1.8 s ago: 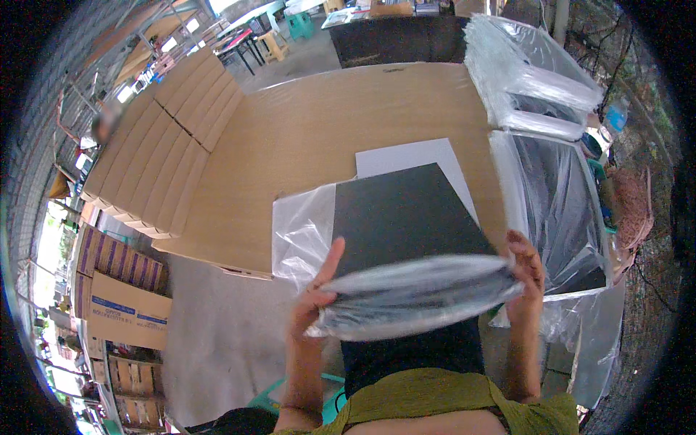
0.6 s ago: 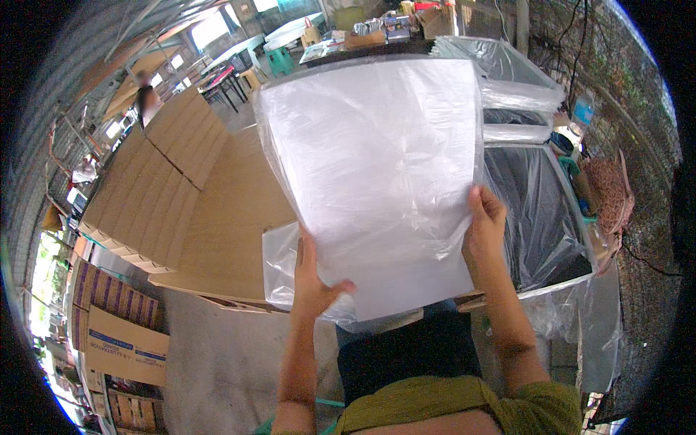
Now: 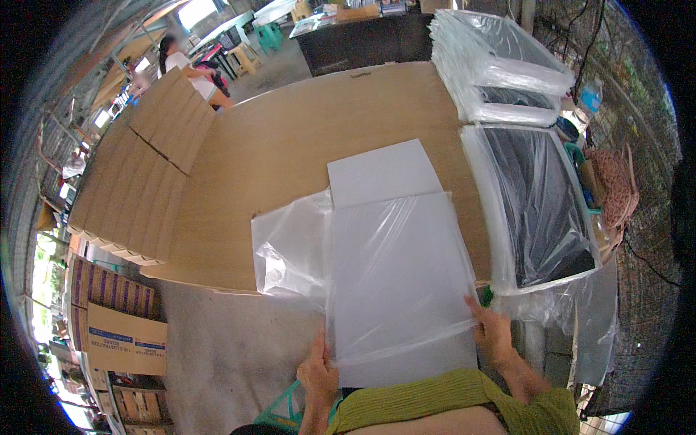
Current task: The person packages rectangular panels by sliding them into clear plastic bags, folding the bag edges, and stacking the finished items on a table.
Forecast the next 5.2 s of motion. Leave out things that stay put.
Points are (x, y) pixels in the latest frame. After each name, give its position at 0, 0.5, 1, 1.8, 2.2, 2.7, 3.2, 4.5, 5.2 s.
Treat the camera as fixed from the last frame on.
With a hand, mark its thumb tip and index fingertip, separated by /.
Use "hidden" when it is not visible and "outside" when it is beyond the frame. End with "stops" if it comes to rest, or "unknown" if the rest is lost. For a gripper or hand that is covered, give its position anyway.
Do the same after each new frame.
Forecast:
black and white rectangular panel: (400, 291) (412, 286) (480, 225) (546, 209) (536, 205) stops
clear plastic bag: (398, 277) (412, 284) (480, 225) (544, 208) (534, 206) stops
clear plastic bag: (291, 248) (291, 248) (291, 248) (291, 248) (291, 248) (296, 261) (290, 258) (277, 247) (316, 280)
left hand: (326, 352)/(321, 331) (350, 393)/(348, 368) (411, 320)/(411, 321) (514, 297)/(526, 288) (495, 292)/(506, 276) (254, 231)/(253, 228) (262, 214)/(247, 195) (281, 218)/(293, 215) (264, 254)/(287, 242)
right hand: (482, 327)/(468, 298) (478, 376)/(475, 359) (564, 296)/(562, 284) (597, 272)/(599, 262) (604, 275)/(611, 266) (591, 242)/(597, 228) (344, 198)/(339, 186) (310, 219)/(306, 222) (424, 258)/(408, 253)

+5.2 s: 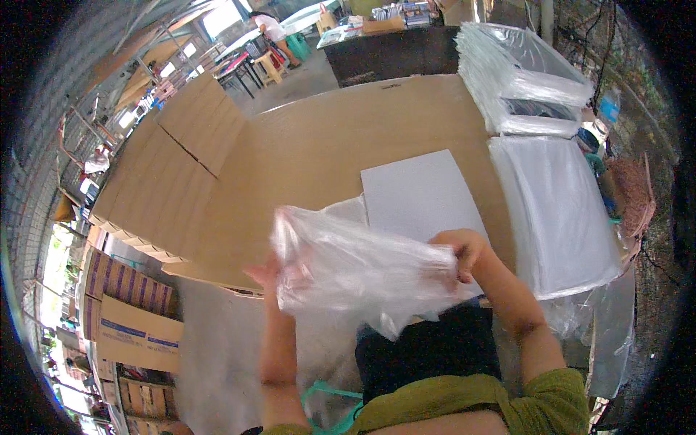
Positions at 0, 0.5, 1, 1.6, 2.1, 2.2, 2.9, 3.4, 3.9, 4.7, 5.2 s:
black and white rectangular panel: (424, 212) (424, 212) (424, 212) (426, 233) (421, 257) (422, 254) (397, 159) (401, 171) (424, 296) (426, 290) (503, 229)
clear plastic bag: (364, 270) (389, 286) (424, 284) (435, 307) (431, 312) (428, 297) (393, 133) (396, 138) (411, 259) (423, 291) (498, 229)
left hand: (296, 255)/(317, 246) (281, 249)/(310, 246) (361, 286)/(356, 274) (377, 318)/(373, 294) (358, 314)/(354, 268) (327, 297)/(341, 252) (305, 171)/(288, 151) (353, 237)/(330, 212) (348, 322)/(339, 306) (369, 401)/(361, 375) (428, 322)/(437, 319)
right hand: (453, 262)/(437, 258) (492, 302)/(477, 295) (488, 265)/(485, 255) (502, 277)/(503, 268) (518, 281)/(512, 267) (520, 284)/(518, 262) (509, 105)/(491, 112) (482, 175)/(481, 168) (483, 285)/(480, 245) (499, 372)/(495, 351) (577, 300)/(574, 293)

